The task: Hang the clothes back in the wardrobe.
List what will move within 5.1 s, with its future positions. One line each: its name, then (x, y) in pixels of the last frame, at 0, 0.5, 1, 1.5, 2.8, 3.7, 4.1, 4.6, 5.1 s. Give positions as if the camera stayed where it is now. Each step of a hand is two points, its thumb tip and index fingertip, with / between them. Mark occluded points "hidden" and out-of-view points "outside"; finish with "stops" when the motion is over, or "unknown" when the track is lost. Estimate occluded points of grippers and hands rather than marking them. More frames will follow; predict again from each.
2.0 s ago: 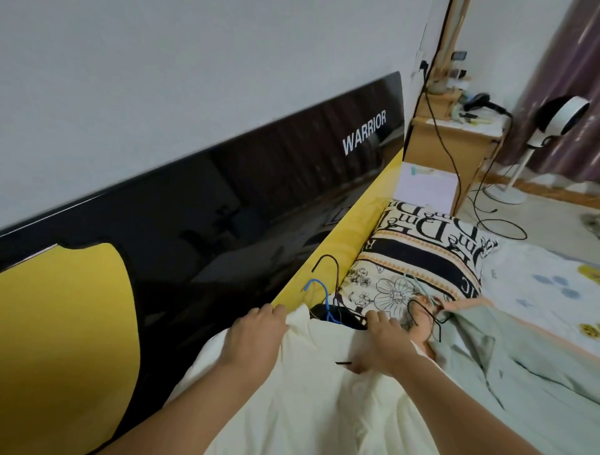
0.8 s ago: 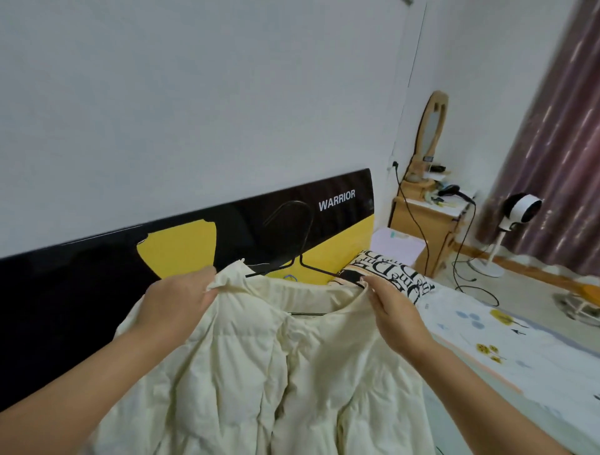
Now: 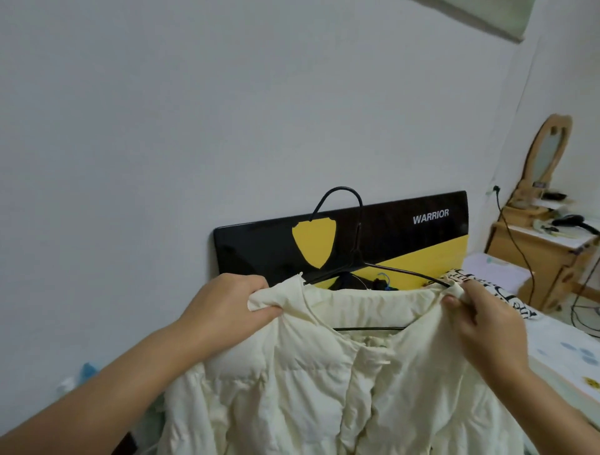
cream padded jacket on black hanger: (347, 399) outside outside hidden hidden hidden hidden hidden hidden
left hand: (287, 303)/(264, 304) (138, 374)/(88, 397) unknown
right hand: (446, 302)/(464, 312) (387, 342)/(424, 367) outside unknown

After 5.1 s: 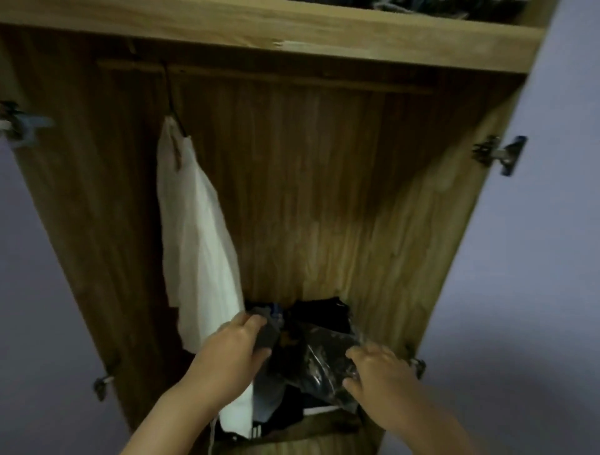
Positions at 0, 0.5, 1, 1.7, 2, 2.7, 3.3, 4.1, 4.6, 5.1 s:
left hand: (276, 337)/(274, 303) outside/(420, 407) outside unknown
right hand: (339, 368)/(340, 343) outside outside unknown

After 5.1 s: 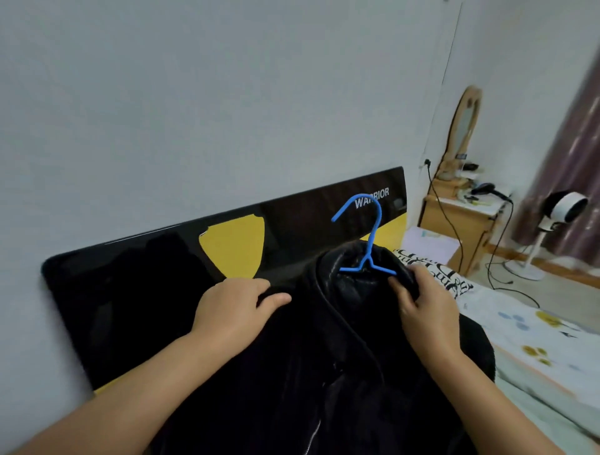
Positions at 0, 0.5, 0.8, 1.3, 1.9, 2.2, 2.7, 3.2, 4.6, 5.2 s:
black leather jacket on blue hanger: (323, 385) outside outside hidden hidden hidden hidden hidden hidden hidden
left hand: (293, 285)/(267, 300) (175, 268)/(128, 333) unknown
right hand: (389, 277)/(398, 281) outside/(558, 256) outside unknown

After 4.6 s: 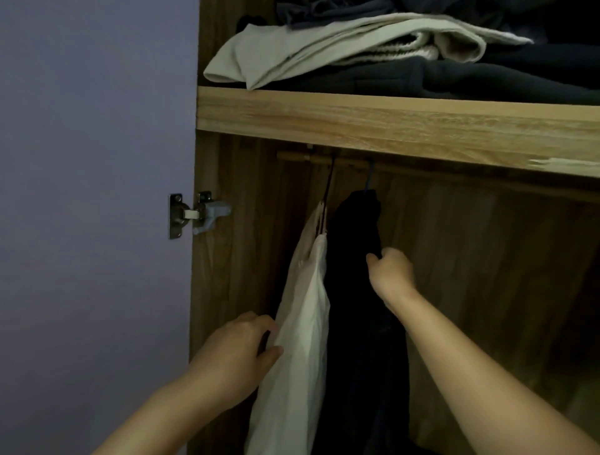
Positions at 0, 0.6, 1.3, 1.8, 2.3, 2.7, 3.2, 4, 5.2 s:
black leather jacket on blue hanger: (361, 338) (350, 392) (350, 392) hidden hidden hidden hidden hidden hidden
left hand: (289, 334)/(290, 312) (323, 423)/(327, 386) unknown
right hand: (372, 250)/(370, 254) (391, 408)/(395, 374) unknown

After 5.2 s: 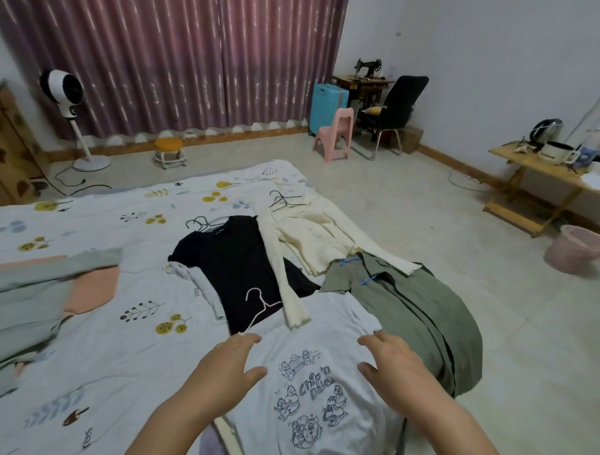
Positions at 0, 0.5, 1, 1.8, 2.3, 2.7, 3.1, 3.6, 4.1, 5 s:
bunch of green shirts on hangers: (417, 314) (417, 314) (417, 314) (417, 314) (369, 312) (386, 296) (423, 295) (493, 293) (598, 272) outside
left hand: (270, 356)/(265, 323) (316, 289)/(311, 271) (348, 267)/(341, 257) (342, 278)/(324, 267) (338, 277)/(335, 274) (352, 267)/(353, 262) (390, 253)/(390, 245) (481, 238)/(469, 225) outside unknown
right hand: (355, 352)/(353, 329) (374, 295)/(373, 281) (392, 271)/(387, 261) (357, 266)/(357, 250) (365, 266)/(369, 261) (393, 246)/(396, 244) (450, 238)/(452, 232) (565, 221)/(564, 210) outside outside

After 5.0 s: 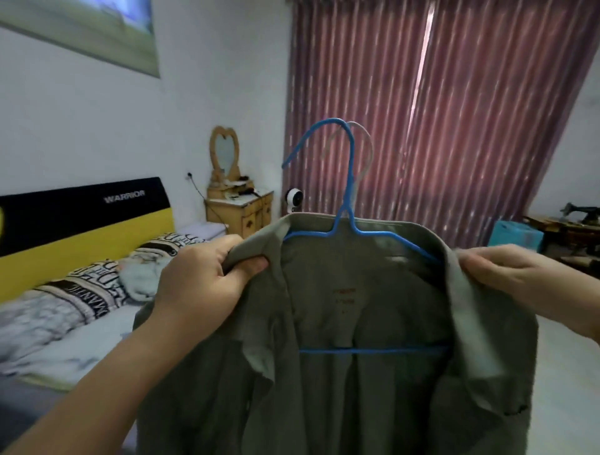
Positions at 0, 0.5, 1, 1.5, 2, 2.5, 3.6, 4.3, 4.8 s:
bunch of green shirts on hangers: (352, 366) outside outside outside outside hidden hidden hidden hidden
left hand: (262, 255)/(260, 259) outside outside outside unknown
right hand: (509, 291)/(428, 282) (106, 295)/(156, 319) outside outside outside unknown

